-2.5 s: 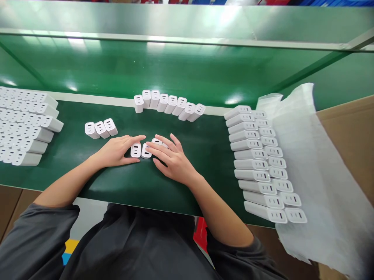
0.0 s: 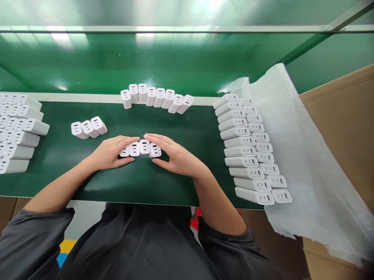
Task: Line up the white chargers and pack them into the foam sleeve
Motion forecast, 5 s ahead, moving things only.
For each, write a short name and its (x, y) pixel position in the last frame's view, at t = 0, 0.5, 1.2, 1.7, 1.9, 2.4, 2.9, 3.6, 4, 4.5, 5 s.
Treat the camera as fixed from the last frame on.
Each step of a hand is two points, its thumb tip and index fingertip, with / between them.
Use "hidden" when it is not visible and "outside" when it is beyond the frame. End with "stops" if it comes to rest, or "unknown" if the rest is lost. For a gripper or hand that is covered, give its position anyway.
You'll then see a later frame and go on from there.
group of three white chargers: (89, 128) (89, 128) (89, 128) (95, 127) (98, 129) (90, 136) (86, 132) (68, 123) (66, 119) (66, 119) (69, 120)
white charger: (124, 150) (125, 153) (124, 154) (116, 135) (108, 128) (97, 134) (93, 131) hidden hidden hidden hidden
white charger: (134, 149) (135, 152) (133, 154) (124, 137) (117, 129) (105, 133) (99, 131) hidden hidden hidden hidden
white charger: (144, 146) (150, 151) (190, 136) stops
white charger: (155, 150) (161, 153) (213, 151) stops
left hand: (134, 158)/(138, 139) (133, 162)/(139, 142) (131, 166)/(135, 140) (103, 135)/(98, 119) (103, 137)/(101, 122) (93, 126)/(93, 111) (63, 107)/(81, 106) (49, 112)/(52, 101) (54, 119)/(54, 101) (54, 116)/(51, 97) (54, 114)/(53, 101)
right hand: (155, 158)/(143, 138) (153, 156)/(147, 139) (138, 161)/(131, 146) (115, 141)/(109, 130) (108, 134)/(100, 120) (98, 139)/(89, 120) (92, 135)/(87, 122) (74, 126)/(71, 113) (75, 123)/(71, 111) (74, 124)/(68, 112) (77, 121)/(72, 110)

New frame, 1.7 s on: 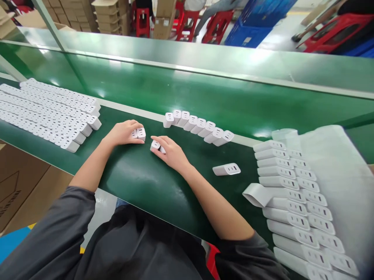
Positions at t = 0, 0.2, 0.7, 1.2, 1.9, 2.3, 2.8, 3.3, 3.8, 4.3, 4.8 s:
group of three white chargers: (138, 133) (139, 135) (131, 139) (127, 135) (116, 123) (115, 120) (116, 120) (118, 122) stops
white charger: (155, 145) (150, 137) (140, 140) (136, 135) hidden hidden hidden hidden hidden hidden (130, 121)
white charger: (162, 149) (157, 141) (146, 141) (140, 137) hidden hidden hidden hidden hidden hidden (136, 123)
left hand: (144, 141)/(144, 127) (143, 143)/(143, 131) (141, 132)/(142, 120) (123, 111)/(133, 113) (109, 112)/(114, 105) (108, 118)/(115, 105) (110, 116)/(115, 102) (112, 115)/(115, 105) (112, 117)/(112, 103) (114, 117)/(115, 104) (110, 108)/(114, 104)
right hand: (154, 150)/(150, 139) (148, 142)/(146, 129) (139, 144)/(137, 127) (134, 138)/(133, 127) (122, 127)/(122, 117) (123, 125)/(123, 115) (123, 126)/(121, 116) (125, 124)/(124, 115) (117, 130)/(121, 117) (119, 128)/(122, 118) (127, 129)/(132, 111)

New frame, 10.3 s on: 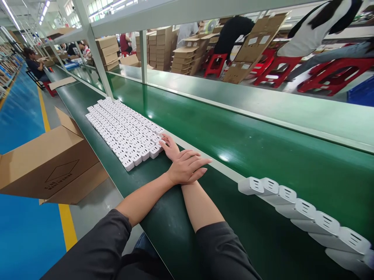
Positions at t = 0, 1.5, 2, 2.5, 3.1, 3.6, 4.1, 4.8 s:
row of white chargers: (282, 195) (282, 195) (282, 195) (282, 195) (289, 193) (273, 200) (242, 241) (247, 244)
white charger: (345, 241) (345, 241) (345, 241) (345, 241) outside (343, 246) outside outside
left hand: (205, 169)/(210, 160) (206, 170)/(211, 162) (206, 170)/(211, 162) (199, 159)/(204, 154) (274, 203)/(280, 169) (282, 211)/(285, 194) (253, 266)/(261, 243) (243, 251)/(270, 243)
right hand: (159, 140)/(160, 134) (159, 144)/(157, 141) (158, 144)/(155, 152) (171, 158)/(165, 156) outside (329, 257)/(318, 213) outside outside

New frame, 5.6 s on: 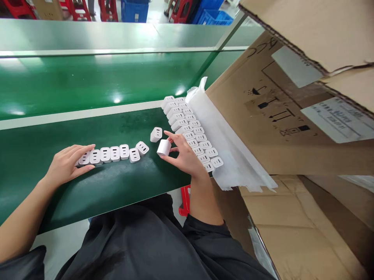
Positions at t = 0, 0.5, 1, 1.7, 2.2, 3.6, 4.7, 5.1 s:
white charger: (156, 135) (156, 135) (156, 135) (150, 139) (150, 113) (156, 107) stops
white charger: (164, 147) (166, 151) (163, 149) (158, 144) (155, 117) (160, 113) stops
pair of white chargers: (138, 152) (138, 152) (138, 152) (138, 152) (138, 152) (140, 152) (139, 156) (160, 126)
right hand: (162, 153)/(162, 131) (167, 159)/(167, 147) (164, 152)/(168, 137) (165, 146)/(146, 131) (156, 122)/(148, 111) (152, 152)/(136, 139) (134, 164)/(131, 150) (155, 126)/(162, 120)

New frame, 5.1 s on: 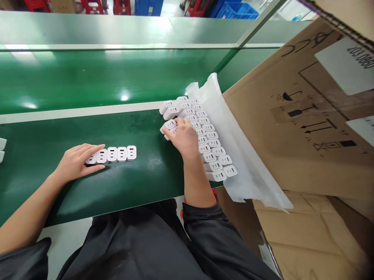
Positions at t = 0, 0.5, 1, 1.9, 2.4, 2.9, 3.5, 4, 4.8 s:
white charger: (131, 152) (131, 152) (131, 153) (157, 148) (160, 140) (149, 149) (150, 150) (150, 151) (142, 156)
right hand: (164, 127)/(172, 121) (165, 117)/(172, 113) (122, 167)/(121, 147) (152, 151)/(155, 145) (159, 143)/(157, 136) (151, 153)/(139, 140) (150, 154)/(141, 139) (149, 155)/(142, 139) (143, 165)/(135, 143)

